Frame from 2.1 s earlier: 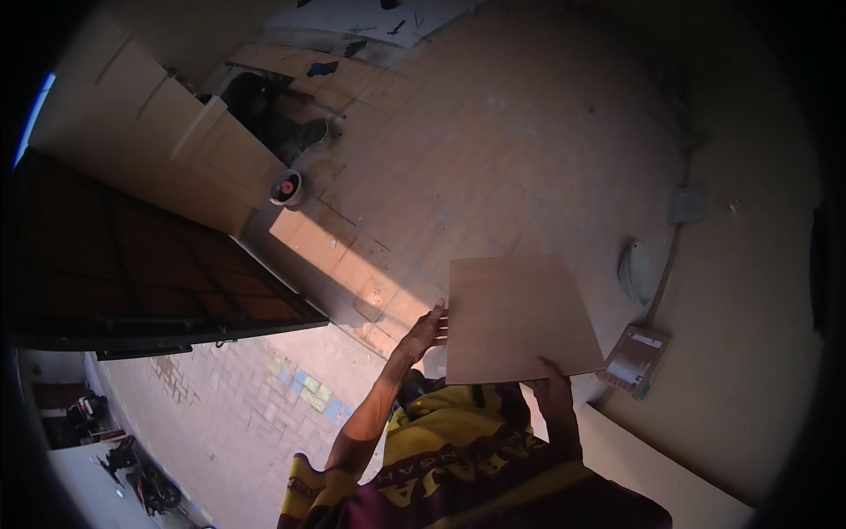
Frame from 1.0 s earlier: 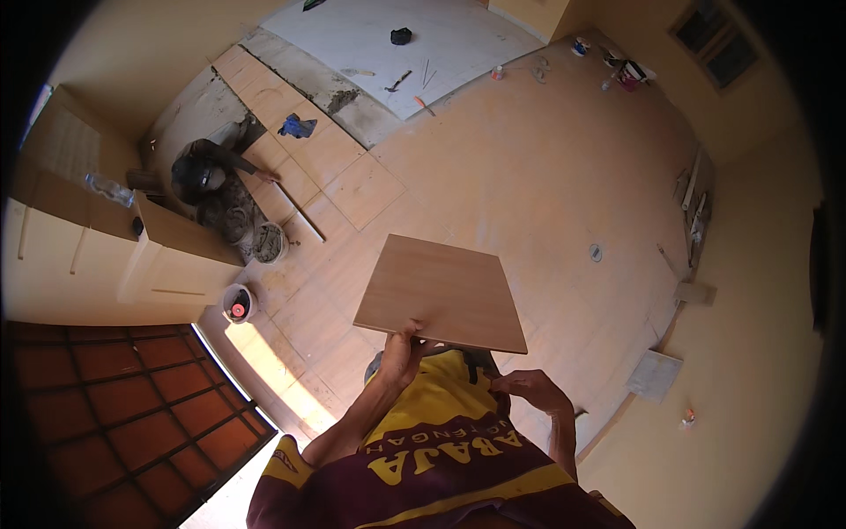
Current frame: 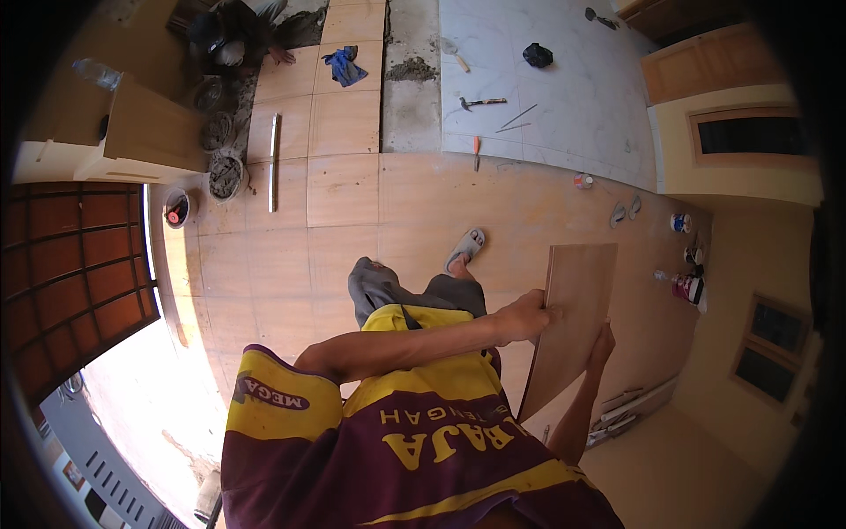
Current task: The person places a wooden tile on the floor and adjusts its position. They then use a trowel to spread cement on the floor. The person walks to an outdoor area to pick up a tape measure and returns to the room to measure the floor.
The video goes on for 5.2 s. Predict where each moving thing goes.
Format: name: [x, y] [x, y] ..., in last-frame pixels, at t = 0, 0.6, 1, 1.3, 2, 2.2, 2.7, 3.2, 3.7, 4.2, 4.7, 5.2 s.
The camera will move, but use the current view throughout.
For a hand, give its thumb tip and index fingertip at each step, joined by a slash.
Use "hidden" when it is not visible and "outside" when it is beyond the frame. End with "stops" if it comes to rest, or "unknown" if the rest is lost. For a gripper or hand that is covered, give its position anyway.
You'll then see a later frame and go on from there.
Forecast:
wood-patterned floor tile: [571, 317] [534, 125] [482, 94] [448, 96] [414, 125] [411, 129] stops
left hand: [560, 305]/[551, 311] [469, 122]/[471, 124] [430, 129]/[433, 128] [427, 139]/[426, 143] [399, 154]/[398, 158] [399, 157]/[398, 162] [399, 160]/[397, 164] [396, 162]/[395, 166] [398, 153]/[397, 158] [404, 144]/[399, 146] [388, 155]/[382, 157] [393, 154]/[387, 161]
right hand: [609, 319]/[597, 319] [596, 116]/[594, 134] [533, 60]/[537, 71] [473, 51]/[476, 57] [426, 86]/[424, 87] [426, 91]/[424, 91] [422, 95]/[421, 95] [416, 94]/[420, 98] stops

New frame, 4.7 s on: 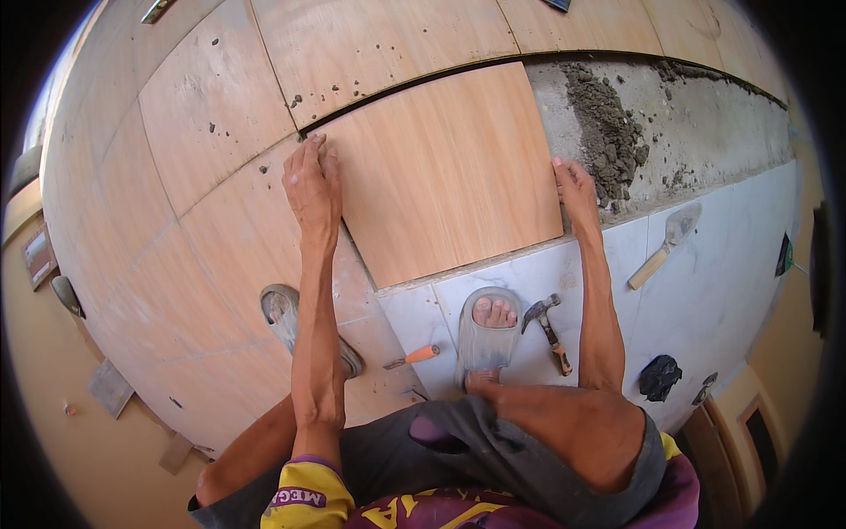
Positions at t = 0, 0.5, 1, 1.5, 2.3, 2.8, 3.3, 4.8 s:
wood-patterned floor tile: [439, 172] [433, 169] [439, 178] [443, 171] [438, 181] [436, 192] [440, 170] [438, 170]
left hand: [330, 153]/[319, 137] [334, 165]/[314, 158] [339, 182]/[323, 173] [344, 191]/[332, 187] [333, 188]/[323, 186] [329, 182]/[318, 181] [331, 182]/[323, 179] [330, 194]/[322, 189]
right hand: [558, 158]/[553, 181] [555, 153]/[543, 173] [564, 150]/[550, 166] [570, 143]/[556, 159] [552, 140]/[548, 157] [547, 147]/[538, 151] [547, 154]/[545, 149] [549, 157]/[547, 151]

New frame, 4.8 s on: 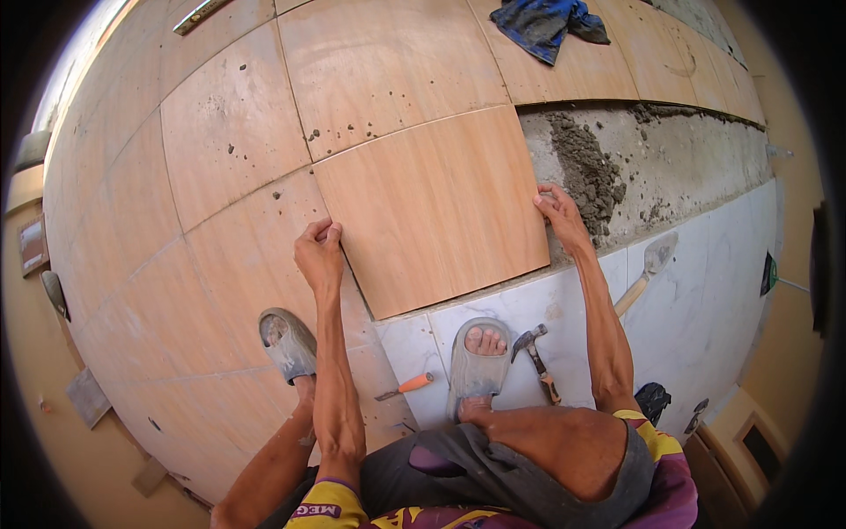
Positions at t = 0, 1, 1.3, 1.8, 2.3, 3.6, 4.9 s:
left hand: [335, 225]/[328, 220] [336, 226]/[328, 220] [340, 225]/[332, 220] [339, 230]/[335, 226] [345, 236]/[337, 230] [339, 238]/[329, 229] [359, 292]/[361, 295]
right hand: [535, 198]/[533, 193] [536, 200]/[533, 195] [539, 197]/[535, 192] [536, 183]/[524, 204] [540, 177]/[524, 192] [530, 172]/[533, 179] [532, 169]/[519, 185]

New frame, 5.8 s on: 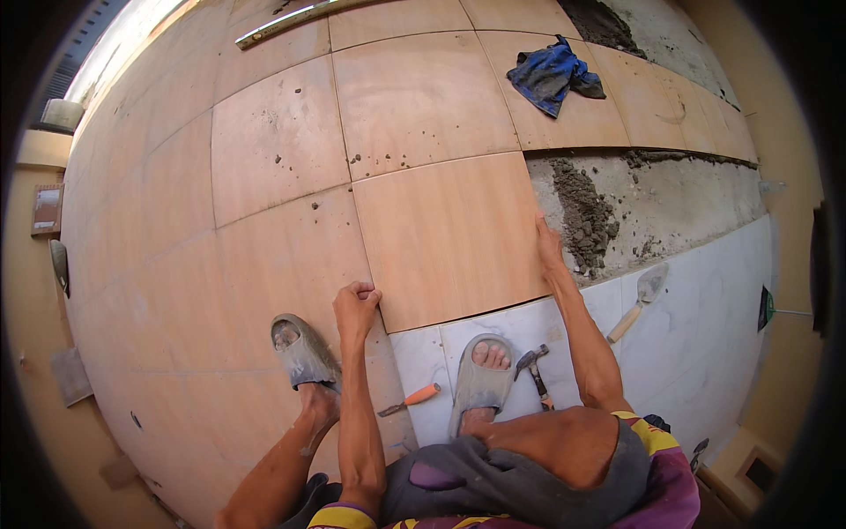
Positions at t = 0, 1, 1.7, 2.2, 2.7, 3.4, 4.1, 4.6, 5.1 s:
left hand: [374, 291]/[370, 288] [386, 316]/[381, 281] [387, 314]/[380, 288] [391, 314]/[385, 286] [395, 318]/[385, 283] [384, 325]/[373, 292] stops
right hand: [539, 212]/[527, 225] [543, 207]/[533, 220] [543, 202]/[537, 211] [545, 202]/[538, 211] [540, 204]/[534, 215] [531, 212]/[518, 226] stops

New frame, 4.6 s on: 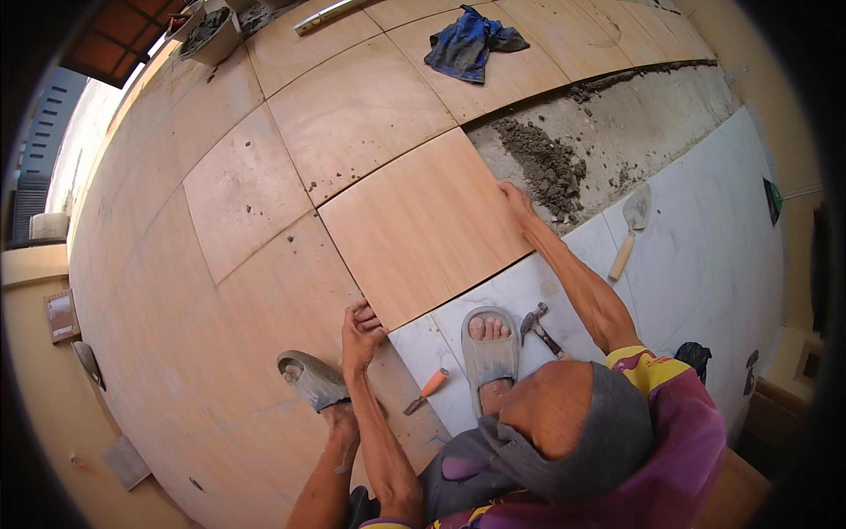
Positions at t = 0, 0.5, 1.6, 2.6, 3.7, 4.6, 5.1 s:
left hand: [386, 328]/[368, 301] [383, 329]/[366, 303] [367, 318]/[370, 301] [370, 299]/[373, 298] [376, 278]/[369, 273] [284, 348]/[281, 332] [341, 419]/[331, 364]
right hand: [499, 182]/[488, 194] [497, 183]/[485, 192] [501, 176]/[494, 184] [503, 172]/[501, 181] [498, 195]/[499, 190] [479, 355]/[478, 350] [469, 355]/[467, 343]

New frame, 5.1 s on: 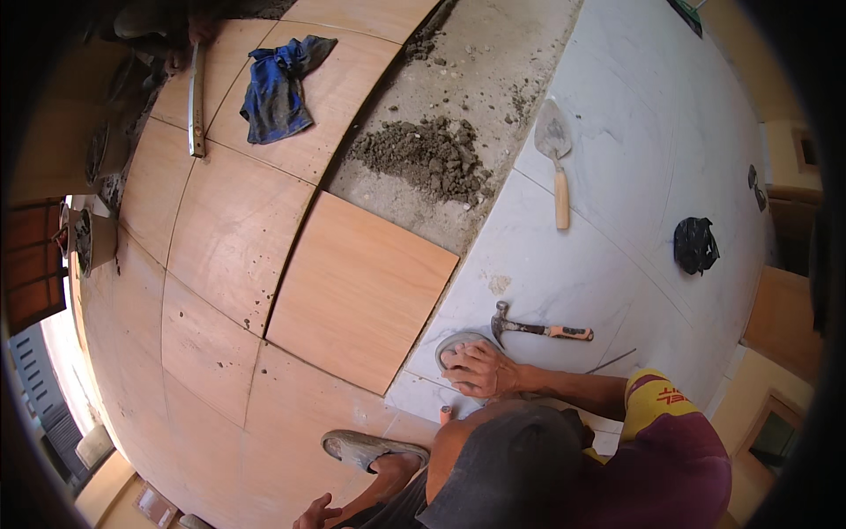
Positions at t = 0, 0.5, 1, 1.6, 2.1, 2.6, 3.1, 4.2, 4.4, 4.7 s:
left hand: outside/[325, 498] [364, 503]/[346, 466] [434, 491]/[426, 480] outside outside outside outside unknown
right hand: [457, 382]/[448, 375] [474, 378]/[456, 369] [430, 368]/[426, 354] [674, 512]/[676, 503] outside outside [748, 351]/[745, 349] [698, 75]/[691, 80] [653, 144]/[649, 144] [562, 209]/[574, 197]

